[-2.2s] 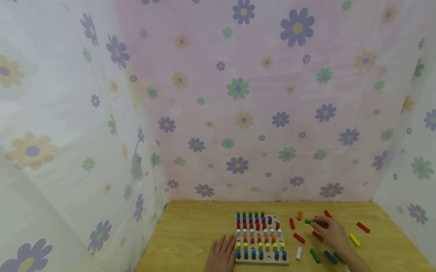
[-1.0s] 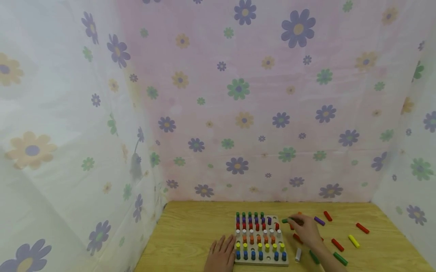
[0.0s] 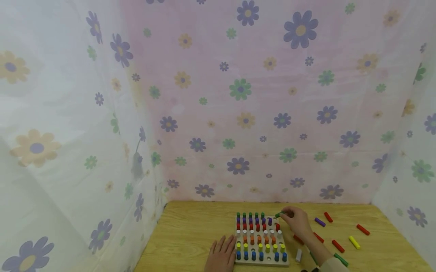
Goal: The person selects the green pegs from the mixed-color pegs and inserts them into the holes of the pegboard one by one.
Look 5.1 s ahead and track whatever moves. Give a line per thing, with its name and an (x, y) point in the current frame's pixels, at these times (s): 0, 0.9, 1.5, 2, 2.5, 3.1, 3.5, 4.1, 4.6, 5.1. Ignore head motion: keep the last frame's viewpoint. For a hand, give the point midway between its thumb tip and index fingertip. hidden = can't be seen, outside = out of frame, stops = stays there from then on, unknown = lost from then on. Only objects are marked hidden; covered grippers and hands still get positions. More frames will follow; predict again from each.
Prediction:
green peg: (279, 215) (274, 215) (271, 216) stops
right hand: (276, 214) (270, 213) (267, 215) (267, 214) (264, 214) (265, 214) (274, 218) (297, 223) (319, 237) (331, 253)

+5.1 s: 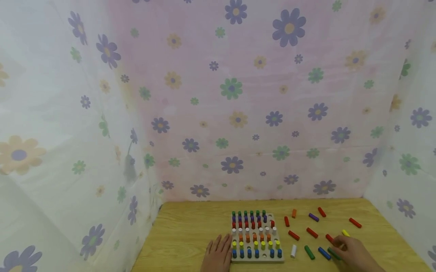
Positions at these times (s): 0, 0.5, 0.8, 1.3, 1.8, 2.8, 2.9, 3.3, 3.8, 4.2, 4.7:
green peg: (334, 254) (334, 254) (334, 253) (335, 252) (332, 243) (300, 226) (296, 224) (287, 217) (278, 212) (274, 212) (272, 212)
right hand: (325, 248) (330, 256) (329, 256) (330, 256) (326, 247) (296, 229) (292, 226) (282, 218) (274, 212) (270, 212) (268, 212)

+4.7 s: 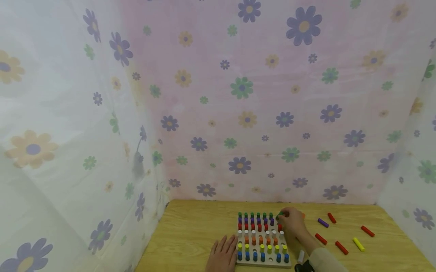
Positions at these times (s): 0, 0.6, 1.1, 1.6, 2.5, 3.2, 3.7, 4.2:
right hand: (275, 215) (273, 217) (273, 217) (273, 216) (303, 230) (308, 249) stops

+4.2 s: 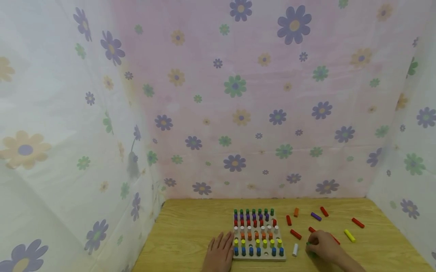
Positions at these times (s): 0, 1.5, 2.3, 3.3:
green peg: (309, 246) (288, 225) (282, 218) (275, 217)
right hand: (301, 246) (284, 223) (277, 216) (271, 215)

